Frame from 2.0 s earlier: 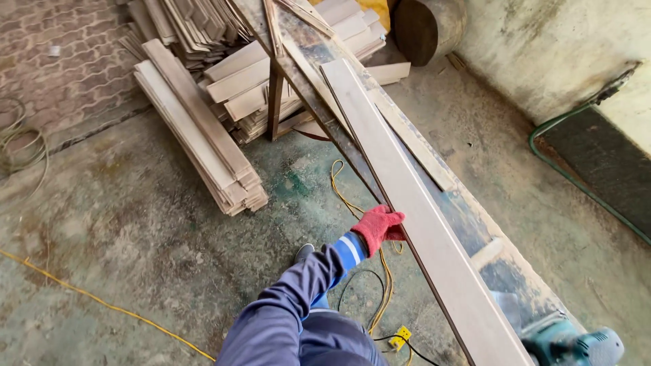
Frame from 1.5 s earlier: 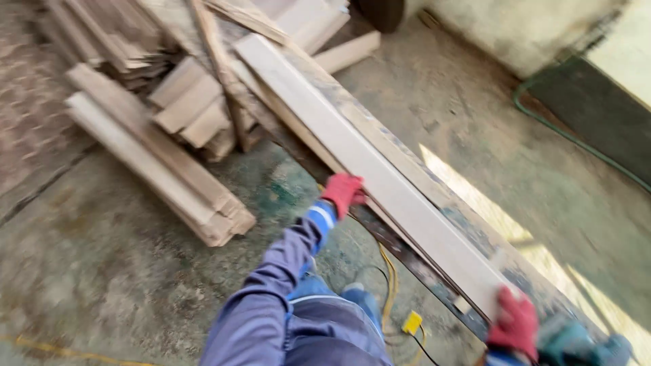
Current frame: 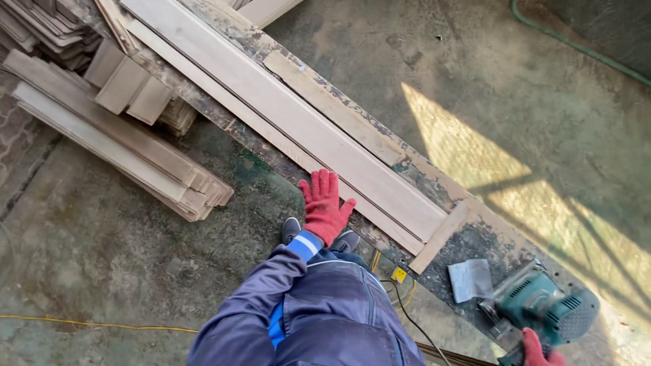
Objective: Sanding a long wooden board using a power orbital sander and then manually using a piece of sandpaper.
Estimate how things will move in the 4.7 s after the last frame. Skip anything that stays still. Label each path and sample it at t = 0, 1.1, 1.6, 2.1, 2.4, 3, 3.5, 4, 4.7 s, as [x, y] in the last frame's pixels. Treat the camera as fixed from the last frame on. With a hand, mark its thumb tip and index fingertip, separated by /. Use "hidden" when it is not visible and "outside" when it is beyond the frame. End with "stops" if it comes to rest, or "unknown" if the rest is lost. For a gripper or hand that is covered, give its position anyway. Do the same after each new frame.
teal power orbital sander: [541, 308] [581, 334] [340, 179] [289, 150] [280, 147] [230, 122] [185, 91] [157, 84] [225, 106]
left hand: [354, 201]/[332, 172] [324, 209]/[319, 188] [300, 233]/[317, 221] [321, 166]/[337, 175] [316, 161]/[329, 167] [255, 125]/[275, 141] [206, 91]/[229, 108] [186, 85]/[208, 99] [244, 116]/[262, 131]
right hand: [527, 326]/[534, 334] [523, 364]/[556, 349] [338, 224]/[346, 222] [297, 185]/[307, 175] [279, 175]/[289, 166] [232, 141]/[243, 139] [196, 109]/[205, 108] [164, 96]/[173, 98] [226, 127]/[238, 129]

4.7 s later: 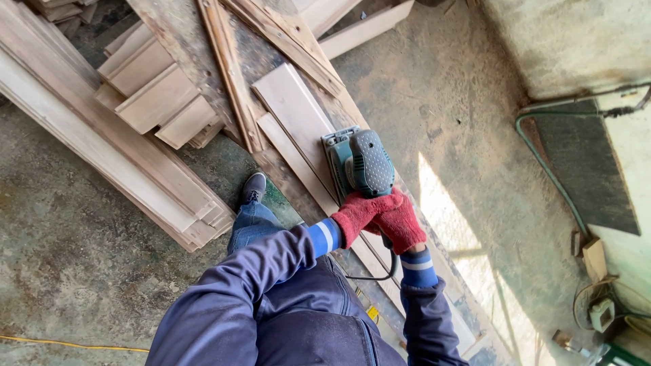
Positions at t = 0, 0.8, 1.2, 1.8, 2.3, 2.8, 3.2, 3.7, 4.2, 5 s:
teal power orbital sander: [361, 165] [440, 233] [417, 204] [346, 147] [302, 100] [311, 123] [352, 181] [356, 175] [289, 95] [360, 186]
left hand: [401, 201]/[381, 197] [463, 278]/[447, 278] [459, 266]/[423, 243] [383, 187]/[370, 181] [340, 131]/[334, 137] [347, 155]/[340, 158] [382, 222]/[372, 214] [382, 218]/[372, 211] [323, 127]/[319, 134] [394, 224]/[380, 216]
right hand: [369, 200]/[372, 199] [429, 272]/[433, 264] [405, 246]/[406, 249] [353, 185]/[356, 187] [308, 145]/[318, 137] [317, 163]/[324, 159] [352, 219]/[354, 223] [355, 215]/[354, 224] [300, 134]/[306, 133] [362, 220]/[364, 218]

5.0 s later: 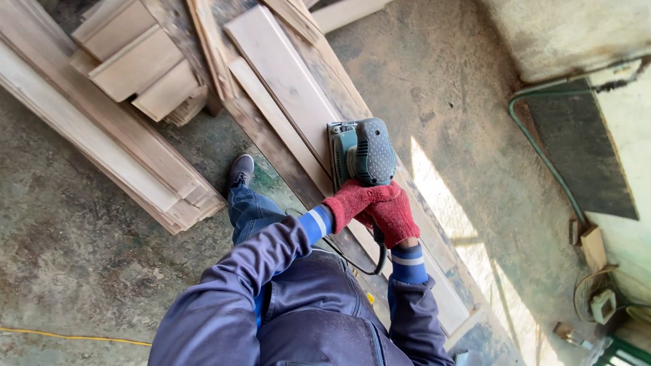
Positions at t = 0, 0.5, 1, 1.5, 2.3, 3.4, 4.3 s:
teal power orbital sander: [364, 154] [436, 253] [445, 252] [404, 187] [332, 82] [450, 289] [431, 259]
left hand: [400, 190]/[385, 186] [464, 302]/[441, 285] [482, 310]/[451, 289] [439, 232]/[414, 218] [372, 118]/[358, 124] [477, 343]/[456, 323] [452, 300]/[420, 282]
right hand: [366, 189]/[368, 188] [430, 284]/[427, 286] [434, 293]/[435, 290] [401, 220]/[402, 231] [338, 134]/[345, 132] [438, 321]/[441, 319] [439, 295]/[430, 297]

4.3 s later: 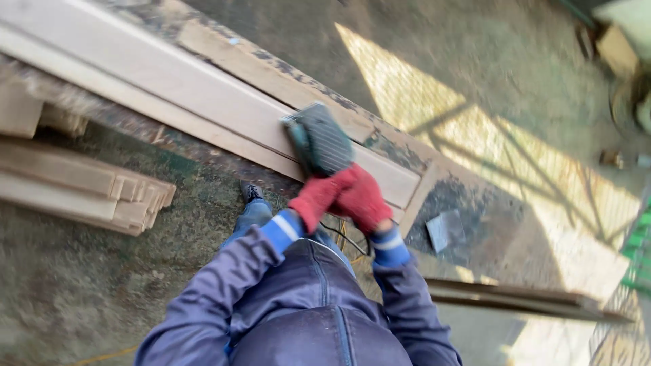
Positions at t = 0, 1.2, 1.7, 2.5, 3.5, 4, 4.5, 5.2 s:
teal power orbital sander: [319, 142] [443, 188] [344, 156] [438, 188] [266, 134] [161, 92] [67, 71] outside
left hand: [363, 175]/[343, 176] [476, 231]/[447, 230] [395, 187]/[368, 185] [475, 231]/[445, 229] [294, 173]/[310, 178] [213, 113]/[232, 128] [110, 85]/[150, 106] outside/[39, 57]
right hand: [335, 175]/[334, 183] [424, 217]/[417, 219] [355, 199]/[361, 191] [409, 206]/[411, 212] [288, 183]/[293, 178] [164, 142]/[181, 151] [78, 117]/[91, 121] outside

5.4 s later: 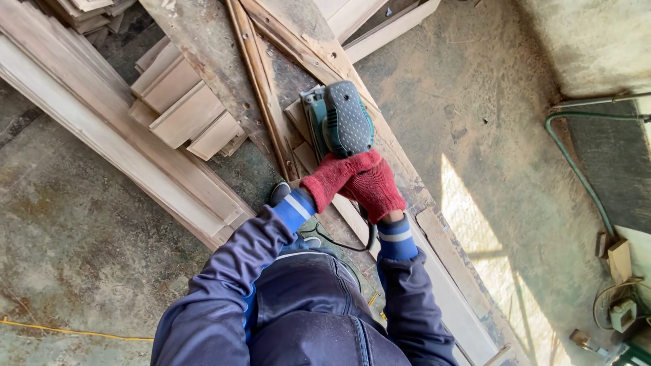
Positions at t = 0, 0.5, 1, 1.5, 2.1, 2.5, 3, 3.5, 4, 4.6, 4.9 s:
teal power orbital sander: [341, 121] [421, 213] [503, 295] [515, 314] [449, 273] [369, 201] [309, 136] [368, 205] [430, 308] outside [484, 364]
left hand: [382, 154]/[365, 152] [455, 257]/[424, 240] [500, 331]/[478, 323] [513, 355]/[479, 336] [476, 310]/[441, 293] [411, 229]/[391, 218] [355, 157]/[346, 159] [402, 224]/[385, 211] [446, 317]/[428, 298] outside outside/[453, 348]
right hand: [342, 160]/[354, 165] [394, 247]/[405, 246] [456, 298]/[453, 301] [465, 317]/[461, 323] [425, 291]/[426, 304] [371, 222]/[376, 225] [324, 161]/[335, 168] [369, 218]/[372, 218] [416, 312]/[413, 304] outside/[441, 357] [459, 363]/[445, 358]

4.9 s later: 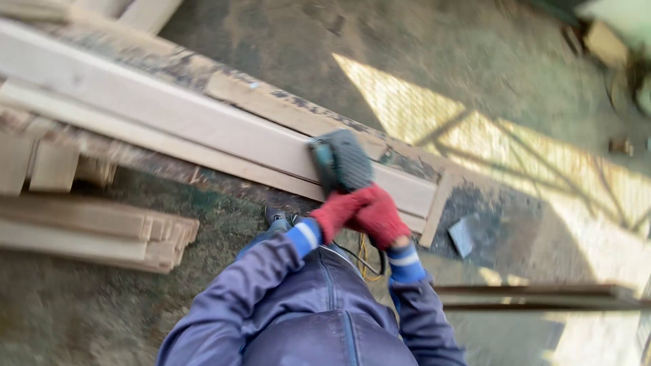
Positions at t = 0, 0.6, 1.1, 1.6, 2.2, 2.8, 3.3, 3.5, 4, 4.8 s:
teal power orbital sander: [341, 163] [349, 165] [467, 192] [534, 216] [566, 234] [558, 238] stops
small gray sandpaper piece: [466, 236] [466, 236] [466, 236] [466, 236] [466, 236] [466, 236] [488, 211] [411, 193] [425, 181] [413, 185]
left hand: [374, 194]/[368, 186] [393, 190]/[374, 193] [503, 228]/[478, 222] [573, 268]/[536, 254] [413, 210]/[406, 221] [300, 241]/[305, 251] [250, 257]/[258, 262] [183, 283]/[194, 283] [188, 262]/[188, 271] [251, 114]/[227, 86]
right hand: [358, 190]/[349, 197] [369, 201]/[369, 196] [478, 226]/[471, 223] [520, 254]/[519, 244] [542, 256]/[549, 257] [519, 238]/[558, 228] [481, 216]/[482, 211] [395, 193]/[405, 181] [403, 177]/[418, 168] [386, 180]/[407, 172]

